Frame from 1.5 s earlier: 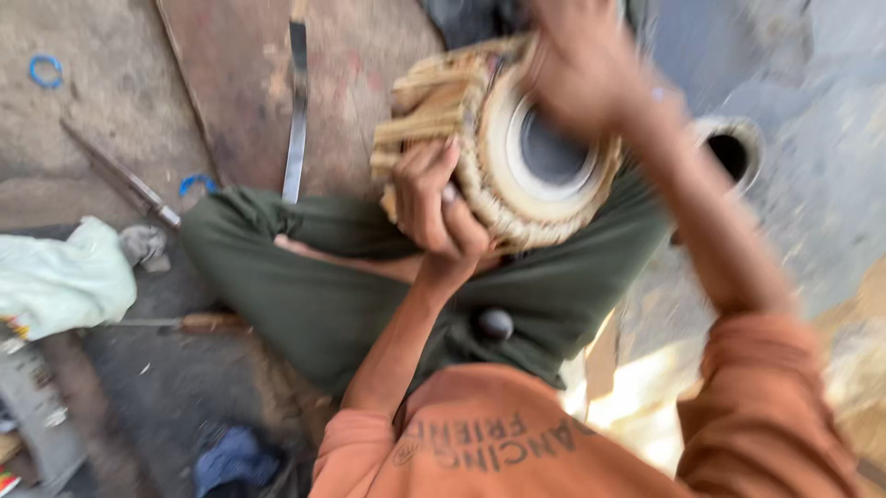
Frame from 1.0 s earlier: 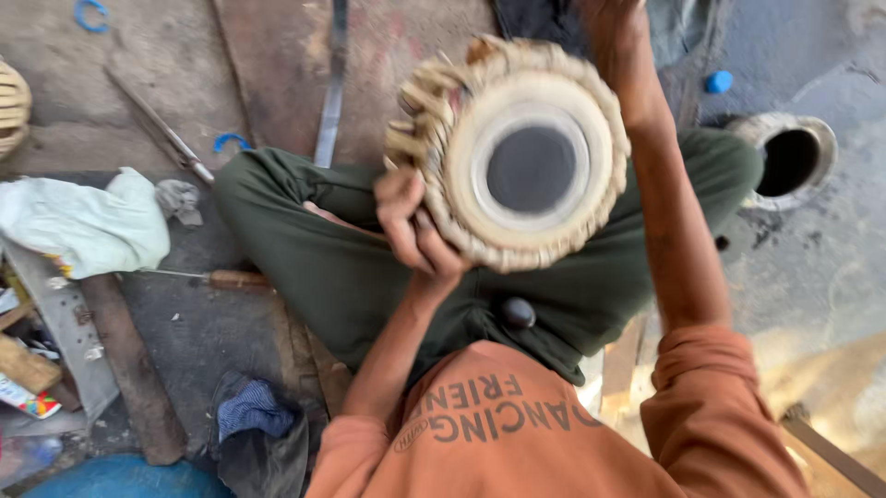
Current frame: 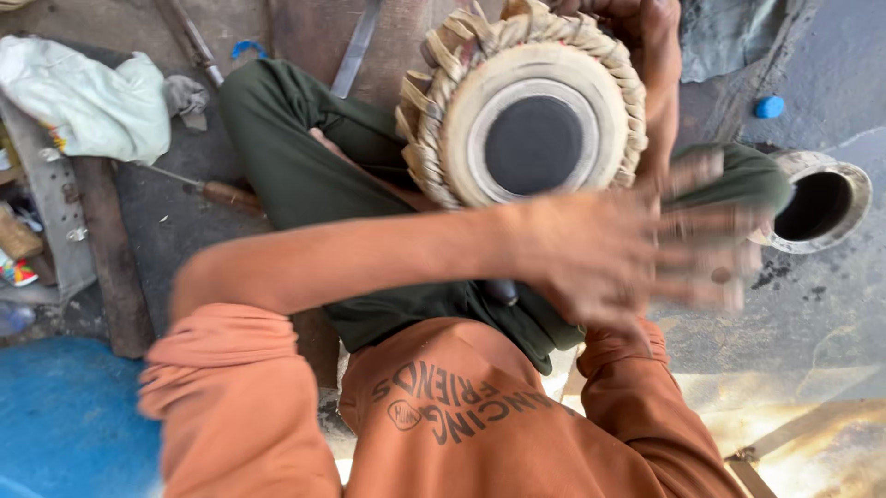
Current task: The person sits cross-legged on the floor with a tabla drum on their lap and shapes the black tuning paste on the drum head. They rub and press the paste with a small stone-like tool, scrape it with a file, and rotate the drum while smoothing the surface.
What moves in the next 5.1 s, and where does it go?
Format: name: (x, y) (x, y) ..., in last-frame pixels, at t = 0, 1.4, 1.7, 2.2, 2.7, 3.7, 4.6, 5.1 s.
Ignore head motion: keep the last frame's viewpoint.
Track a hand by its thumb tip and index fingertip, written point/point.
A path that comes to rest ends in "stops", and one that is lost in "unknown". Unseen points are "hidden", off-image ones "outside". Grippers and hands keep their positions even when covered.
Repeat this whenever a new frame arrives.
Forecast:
tabla drum: (523, 122) (528, 127) (522, 106) (524, 97) (524, 110) stops
smooth black polishing stone: (503, 292) (503, 292) (503, 292) (503, 292) (515, 293) (544, 295) (585, 216) (585, 186)
left hand: (647, 331)/(747, 277) (674, 81)/(676, 54) (673, 234)/(716, 182) (589, 450)/(681, 416) (501, 297)/(508, 268) (517, 353)/(514, 272) (538, 292)/(523, 244) (472, 119)/(455, 106)
right hand: (685, 12)/outside outside/(588, 22) outside/(579, 23) outside outside (547, 311)/(603, 316) (712, 211)/(635, 191) (641, 92)/(653, 63)

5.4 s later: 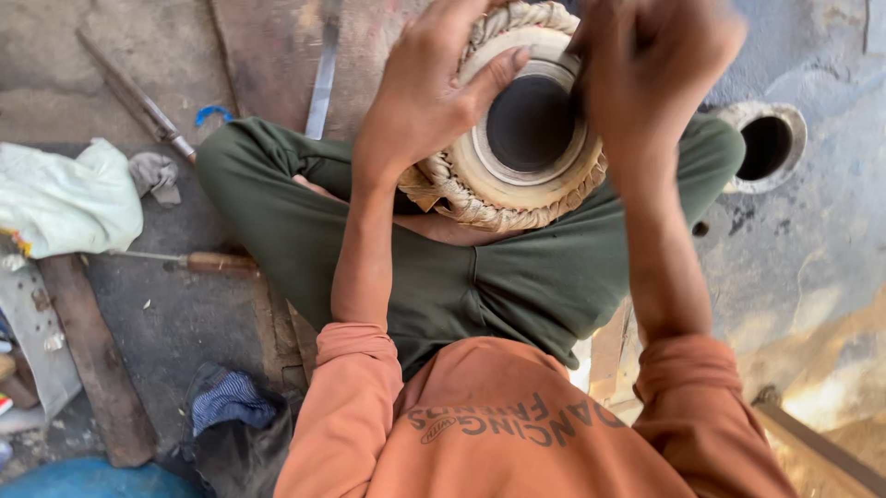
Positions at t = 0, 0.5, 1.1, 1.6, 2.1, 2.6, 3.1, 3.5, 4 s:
smooth black polishing stone: (587, 86) (594, 80) (602, 72) (600, 62) (598, 52) (572, 44) (547, 36) hidden hidden
left hand: (521, 54)/(507, 0) (518, 53)/(503, 5) (513, 52)/(491, 27) (512, 53)/(494, 11) (509, 53)/(494, 3) (497, 42)/(490, 2) (477, 26)/outside (466, 18)/outside (467, 23)/(461, 9)
right hand: (591, 19)/(593, 33) (642, 27)/(592, 65) (664, 19)/(593, 51) (581, 125)/(542, 111) (540, 106)/(528, 102) (511, 140)/(503, 110) (522, 26)/(523, 12) (474, 71)/(482, 39) (488, 66)/(497, 25)

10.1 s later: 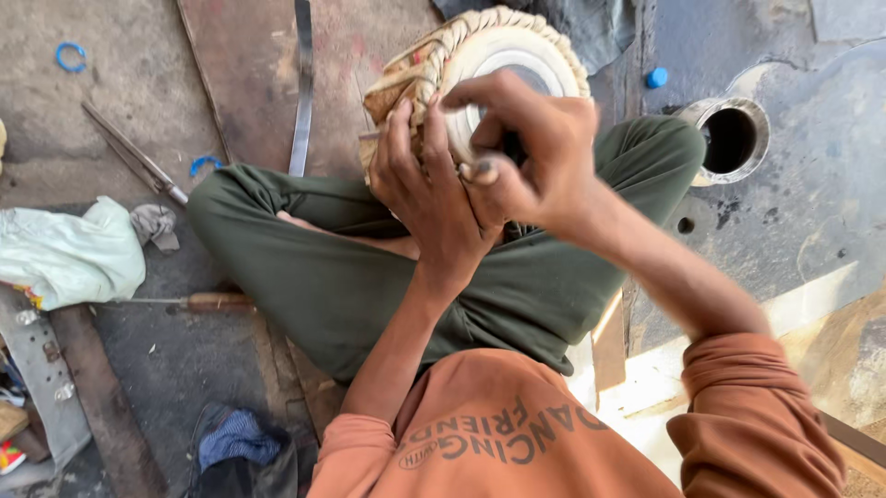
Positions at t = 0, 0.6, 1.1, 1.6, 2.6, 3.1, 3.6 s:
tabla drum: (485, 108) (493, 109) (504, 101) (516, 104) (493, 109) (488, 106) (482, 102)
left hand: (460, 167)/(433, 106) (479, 162)/(456, 99) (498, 150)/(479, 86) (505, 149)/(479, 86) (496, 150)/(468, 92) (477, 148)/(434, 99) (479, 145)/(431, 96)
right hand: (515, 82)/(505, 75) (575, 55)/(559, 74) (563, 81)/(549, 73) unknown

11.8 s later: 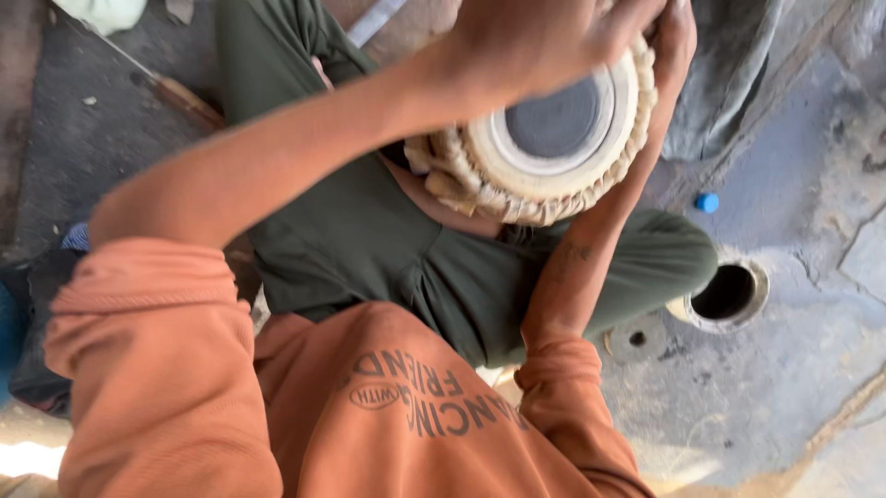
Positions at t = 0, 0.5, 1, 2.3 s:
tabla drum: (537, 118) (531, 93) (518, 101) (530, 100)
right hand: (630, 26)/outside (689, 32)/outside (608, 67)/(639, 47) (572, 55)/(585, 53)

